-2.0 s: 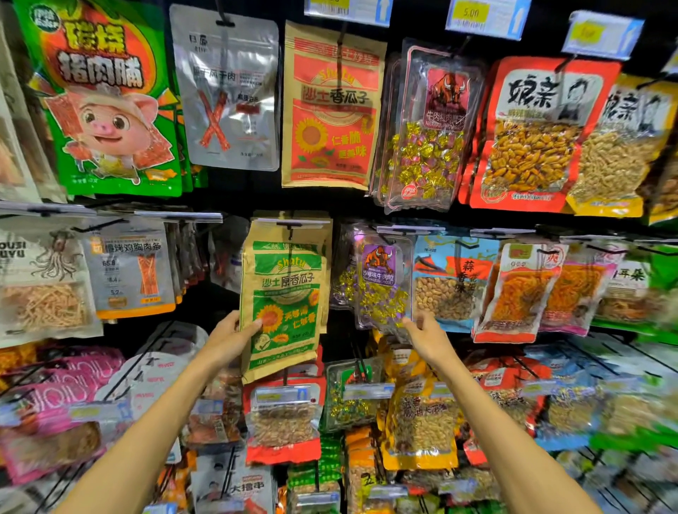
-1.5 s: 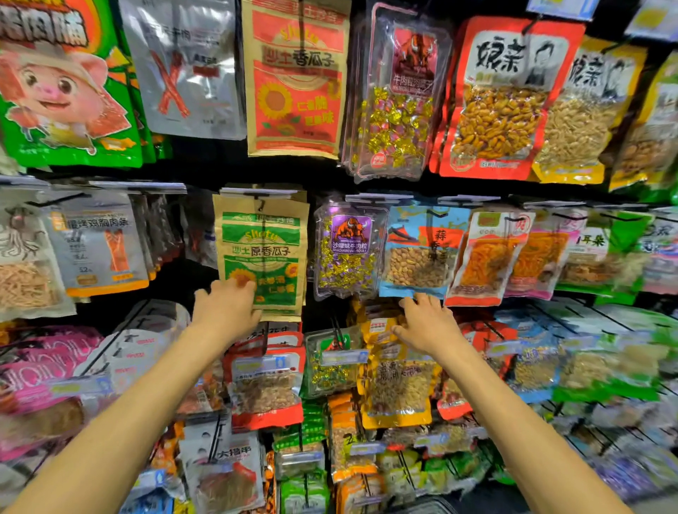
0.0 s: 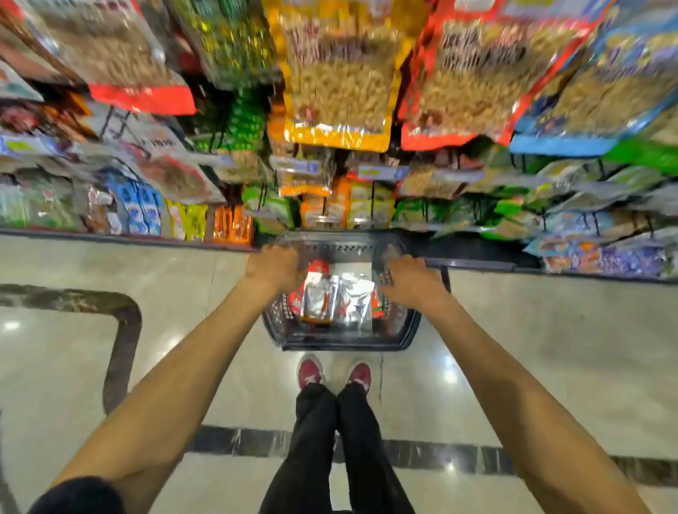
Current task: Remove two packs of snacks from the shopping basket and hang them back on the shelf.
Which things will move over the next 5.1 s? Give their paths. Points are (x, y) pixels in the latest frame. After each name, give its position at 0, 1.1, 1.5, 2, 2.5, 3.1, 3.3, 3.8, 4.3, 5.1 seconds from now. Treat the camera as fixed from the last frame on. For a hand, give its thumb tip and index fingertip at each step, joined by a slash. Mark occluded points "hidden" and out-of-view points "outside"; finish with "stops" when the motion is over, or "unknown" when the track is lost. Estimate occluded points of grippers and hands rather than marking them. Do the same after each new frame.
silver and orange chicken strip pouch: (317, 298) (319, 299) (321, 302) (304, 300) (205, 290) outside hidden hidden hidden hidden
silver jerky pouch with red X picture: (354, 300) (351, 303) (348, 300) (349, 299) (296, 274) outside outside hidden hidden hidden
left hand: (306, 268)/(293, 256) (312, 309)/(303, 304) (318, 308)/(318, 304) (300, 305)/(300, 305) (199, 309)/(206, 327) outside unknown
right hand: (378, 285)/(390, 261) (357, 309)/(359, 309) (345, 306)/(351, 298) (350, 303)/(355, 306) (309, 269)/(317, 285) outside outside unknown

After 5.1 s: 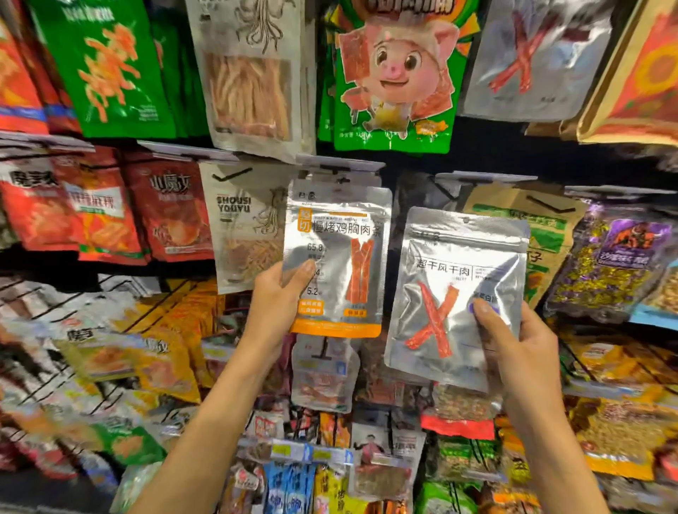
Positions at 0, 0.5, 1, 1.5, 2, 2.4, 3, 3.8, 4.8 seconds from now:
silver and orange chicken strip pouch: (336, 259) (335, 251) (337, 246) (338, 251) (338, 249) (338, 246) (336, 243) (336, 242) (360, 251)
silver jerky pouch with red X picture: (456, 297) (452, 284) (449, 272) (446, 267) (446, 269) (444, 263) (441, 262) (438, 256) (418, 250)
left hand: (313, 262)/(315, 251) (314, 254)/(317, 249) (319, 248)/(323, 247) (319, 255)/(325, 250) (318, 253)/(324, 251) (318, 248)/(322, 246) (314, 246)/(317, 250) (318, 273)/(321, 285) (471, 411)/(437, 375)
right hand: (480, 302)/(474, 292) (469, 288)/(462, 286) (469, 268)/(465, 261) (468, 263)/(465, 253) (466, 263)/(463, 253) (462, 258)/(460, 247) (458, 258)/(454, 258) (450, 271)/(449, 292) outside

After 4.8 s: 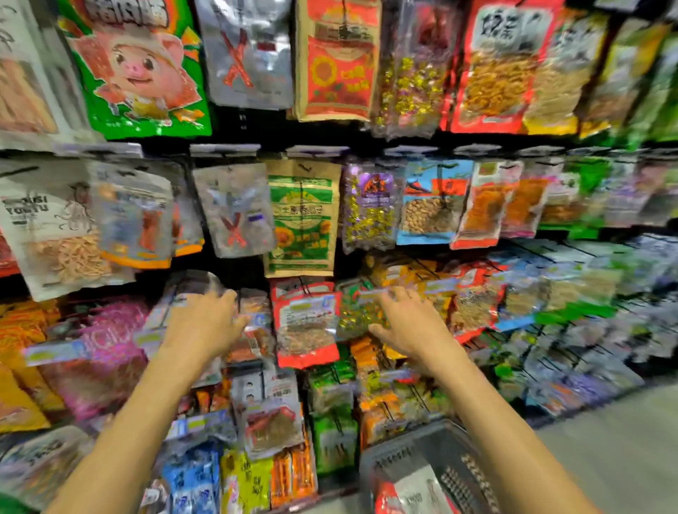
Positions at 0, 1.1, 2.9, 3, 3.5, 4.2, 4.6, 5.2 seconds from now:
red hotpot tripe snack pack with yellow corner: (388, 499) (388, 499) outside outside outside (397, 499) (419, 454) (416, 495)
white shredded squid pack: (422, 492) (422, 492) (430, 509) (429, 509) (429, 510) (441, 478) (455, 428) (469, 419)
left hand: (254, 317)/(233, 302) (421, 365)/(401, 353) outside unknown
right hand: (372, 324)/(382, 295) (474, 384)/(474, 366) (438, 513)/(444, 511) (439, 513)/(445, 509) outside/(437, 512) (453, 489)/(452, 487) (466, 434)/(460, 434) (482, 412)/(480, 410)

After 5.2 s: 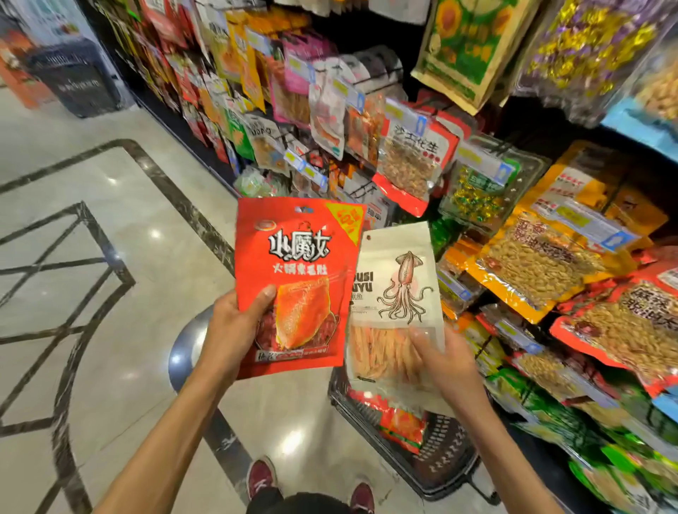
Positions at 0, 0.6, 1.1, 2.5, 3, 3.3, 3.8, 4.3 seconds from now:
red hotpot tripe snack pack with yellow corner: (298, 286) (49, 244) (34, 139) outside outside outside outside outside
white shredded squid pack: (394, 316) (233, 253) (181, 144) outside outside outside outside outside
left hand: (269, 286)/(274, 288) (56, 238)/(67, 238) (40, 143)/(54, 148) outside outside outside outside outside
right hand: (410, 326)/(405, 318) (251, 266)/(244, 259) (180, 137)/(205, 138) outside outside outside outside outside

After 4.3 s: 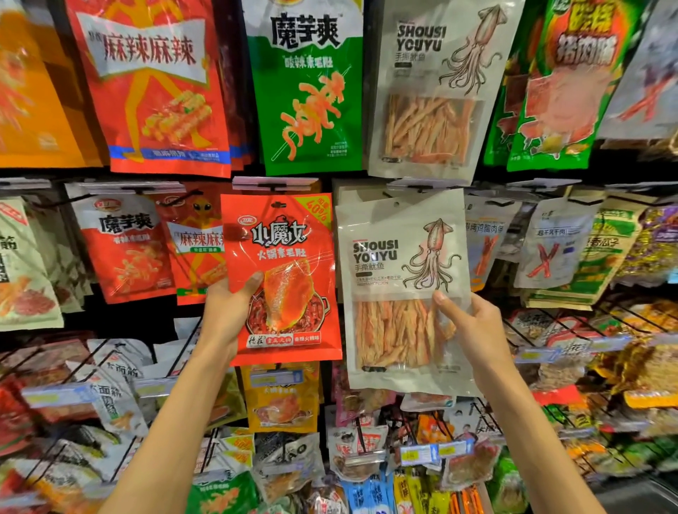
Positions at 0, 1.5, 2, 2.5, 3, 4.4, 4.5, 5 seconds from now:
red hotpot tripe snack pack with yellow corner: (281, 278) (288, 264) (287, 261) (279, 259) (278, 249) hidden hidden hidden
white shredded squid pack: (406, 291) (404, 283) (388, 264) (385, 262) (388, 255) hidden hidden hidden
left hand: (262, 267)/(261, 264) (270, 256)/(271, 259) (271, 258)/(276, 258) (261, 261)/(266, 262) (271, 296)/(257, 281) outside outside outside
right hand: (436, 292)/(431, 292) (434, 282)/(429, 287) (412, 266)/(404, 270) (408, 265)/(399, 265) (419, 297)/(434, 275) outside outside outside

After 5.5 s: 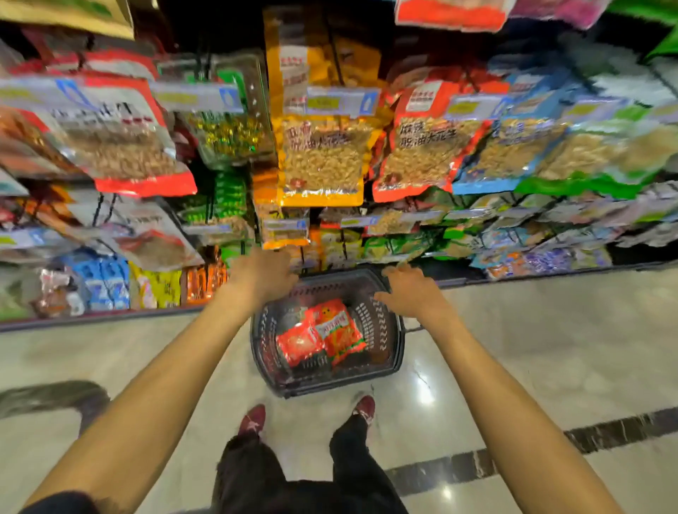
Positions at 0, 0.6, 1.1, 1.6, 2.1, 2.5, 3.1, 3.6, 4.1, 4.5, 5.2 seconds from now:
red and white konjac snack pack: (300, 342) (300, 342) (300, 342) (302, 343) (301, 349) (301, 330) (284, 327) (148, 424) hidden hidden hidden
red spicy strip pack with yellow alien: (336, 329) (336, 329) (336, 329) (334, 329) (330, 331) (332, 328) (356, 299) (293, 293) outside outside hidden
left hand: (297, 278)/(285, 267) (305, 328)/(298, 317) (302, 330)/(296, 325) (307, 337)/(295, 318) (306, 343)/(300, 329) (305, 331)/(300, 327) (279, 338)/(281, 333) (137, 464)/(129, 462) unknown
right hand: (374, 293)/(386, 271) (355, 325)/(360, 314) (343, 331)/(348, 322) (338, 331)/(349, 316) (341, 336)/(344, 330) (337, 339)/(342, 329) (373, 309)/(368, 304) (326, 297)/(323, 289) outside unknown

